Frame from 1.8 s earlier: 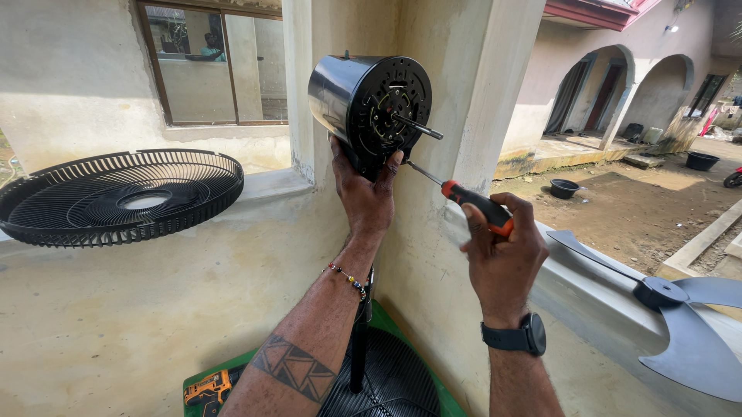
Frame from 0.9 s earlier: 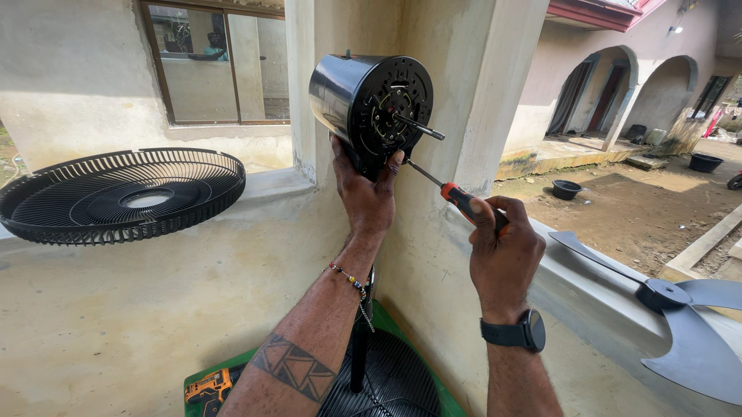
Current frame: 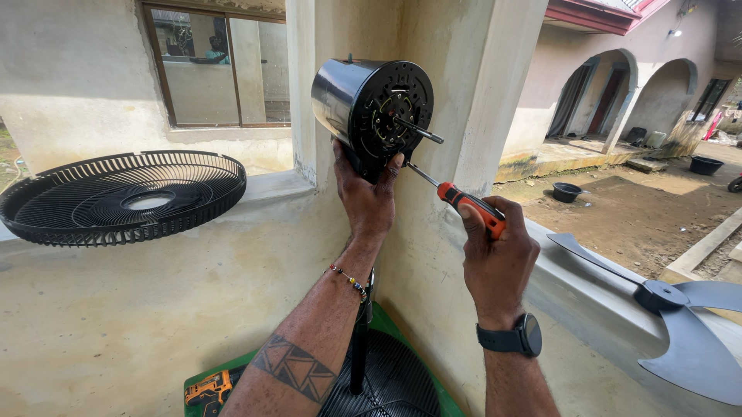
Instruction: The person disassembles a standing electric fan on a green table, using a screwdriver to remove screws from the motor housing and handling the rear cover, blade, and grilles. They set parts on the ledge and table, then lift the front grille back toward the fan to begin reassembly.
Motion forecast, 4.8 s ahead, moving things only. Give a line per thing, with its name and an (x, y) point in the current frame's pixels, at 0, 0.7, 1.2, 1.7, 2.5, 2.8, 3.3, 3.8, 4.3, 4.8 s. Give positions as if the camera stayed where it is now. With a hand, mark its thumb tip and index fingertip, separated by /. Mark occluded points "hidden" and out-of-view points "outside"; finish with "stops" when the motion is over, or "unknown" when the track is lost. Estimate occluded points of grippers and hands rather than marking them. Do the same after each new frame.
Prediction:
orange and black screwdriver: (457, 198) (452, 198) (455, 200) (454, 198) (452, 198) (453, 200) (404, 320) outside outside outside
left hand: (402, 158)/(335, 142) (400, 158)/(334, 141) (400, 158)/(335, 142) (398, 158)/(335, 142) (395, 158)/(330, 143) (383, 158)/(333, 141) (268, 292)/(263, 275) outside outside outside
right hand: (469, 213)/(487, 204) (450, 209)/(479, 198) (456, 208)/(481, 197) (455, 208)/(481, 195) (460, 217)/(471, 195) (462, 218)/(477, 200) (426, 321)/(434, 311) outside outside outside

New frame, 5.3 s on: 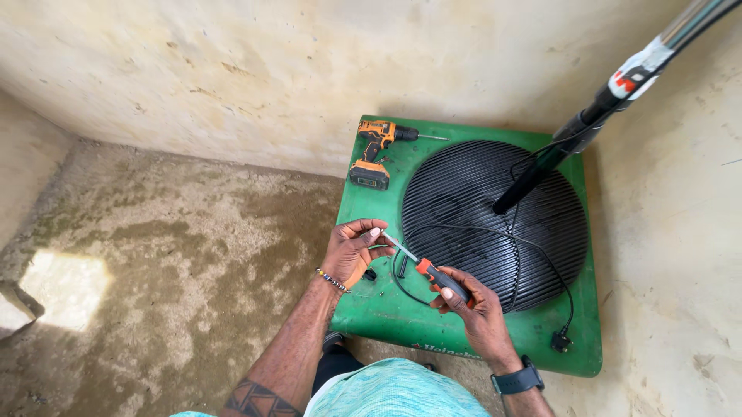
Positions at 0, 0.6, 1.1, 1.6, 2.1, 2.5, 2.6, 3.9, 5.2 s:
orange and black screwdriver: (428, 271) (431, 259) (442, 268) (561, 264) (680, 201) (719, 167) (741, 162) outside outside
small metal screw: (383, 233) (389, 208) (406, 208) (531, 163) (715, 41) outside outside outside outside
left hand: (376, 231)/(382, 226) (384, 204)/(393, 202) (404, 206)/(413, 208) (524, 163)/(547, 151) (730, 79)/outside outside outside outside outside
right hand: (443, 292)/(440, 271) (439, 284)/(448, 258) (444, 297)/(463, 271) (545, 297)/(587, 281) (640, 235)/(704, 222) (668, 216)/outside (689, 207)/outside outside outside

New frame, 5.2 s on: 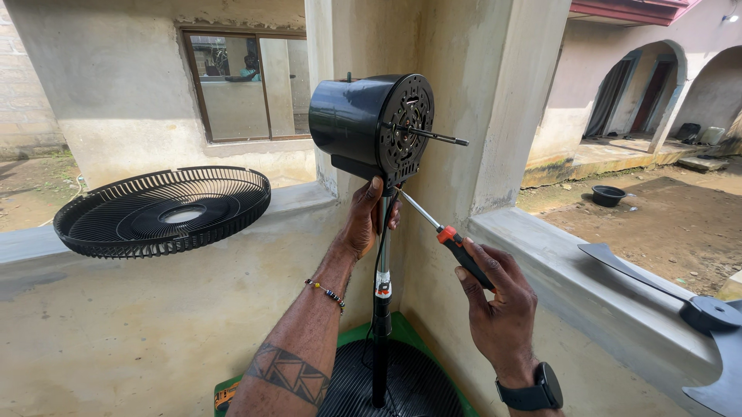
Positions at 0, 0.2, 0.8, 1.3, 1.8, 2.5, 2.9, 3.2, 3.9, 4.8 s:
orange and black screwdriver: (450, 239) (450, 236) (455, 230) (466, 219) (466, 219) (464, 214) (466, 214) (464, 211) (462, 216) (461, 206)
right hand: (459, 270)/(467, 239) (459, 268)/(465, 235) (480, 240)/(483, 220) (494, 220)/(501, 219) (495, 220)/(501, 215) (494, 222)/(505, 207) (499, 220)/(497, 210) (508, 218)/(498, 207) (503, 218)/(489, 220) (480, 222)/(492, 203)

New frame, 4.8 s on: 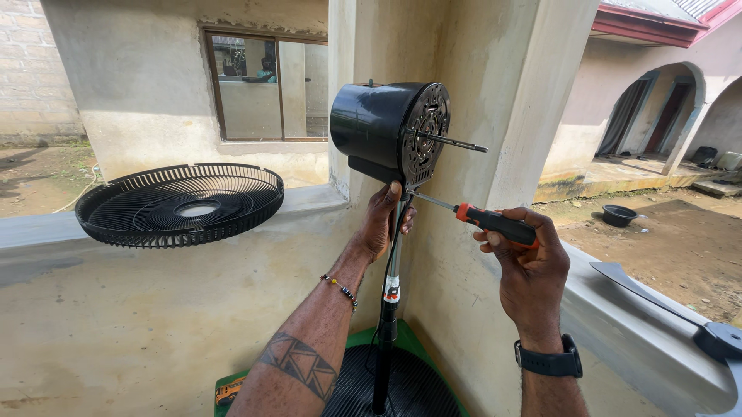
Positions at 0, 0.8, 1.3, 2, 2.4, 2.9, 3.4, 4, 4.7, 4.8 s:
right hand: (492, 233)/(506, 214) (501, 230)/(507, 224) (498, 224)/(506, 222) (494, 237)/(514, 222) (497, 241)/(519, 220) (496, 236)/(522, 207) (492, 234)/(508, 216) (497, 226)/(506, 222) (493, 234)/(516, 210) (482, 246)/(514, 216)

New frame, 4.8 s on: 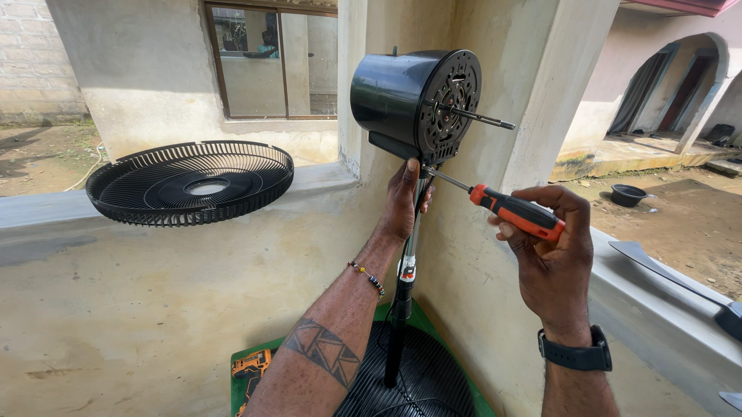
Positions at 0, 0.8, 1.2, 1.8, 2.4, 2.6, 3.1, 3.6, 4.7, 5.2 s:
orange and black screwdriver: (493, 200) (488, 201) (490, 200) (488, 202) (489, 203) (488, 203) (490, 203) hidden outside outside
left hand: (410, 159)/(425, 181) (408, 162)/(426, 181) (406, 163)/(423, 186) (407, 163)/(425, 184) (407, 164)/(423, 186) (407, 164)/(424, 185) (411, 157)/(425, 179) (339, 307)/(333, 298) outside outside
right hand: (504, 224)/(537, 194) (505, 208)/(521, 198) (502, 211)/(523, 195) (502, 223)/(522, 199) (514, 212)/(518, 208) (503, 225)/(526, 194) (502, 212)/(525, 201) (432, 344)/(443, 312) outside outside

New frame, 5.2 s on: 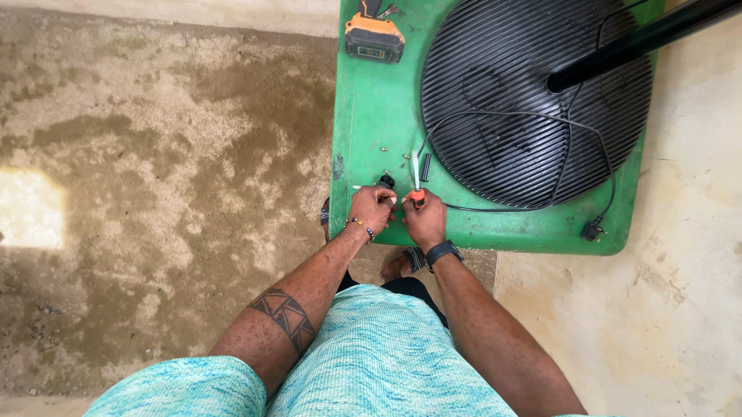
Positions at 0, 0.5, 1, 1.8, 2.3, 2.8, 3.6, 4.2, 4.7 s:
orange and black screwdriver: (417, 195) (553, 162) outside outside outside hidden hidden hidden hidden
small metal screw: (395, 200) (507, 150) outside outside outside hidden hidden hidden hidden
left hand: (396, 199)/(397, 198) (499, 144)/(503, 150) outside outside outside unknown
right hand: (402, 198)/(407, 198) (513, 155)/(513, 149) outside outside outside unknown

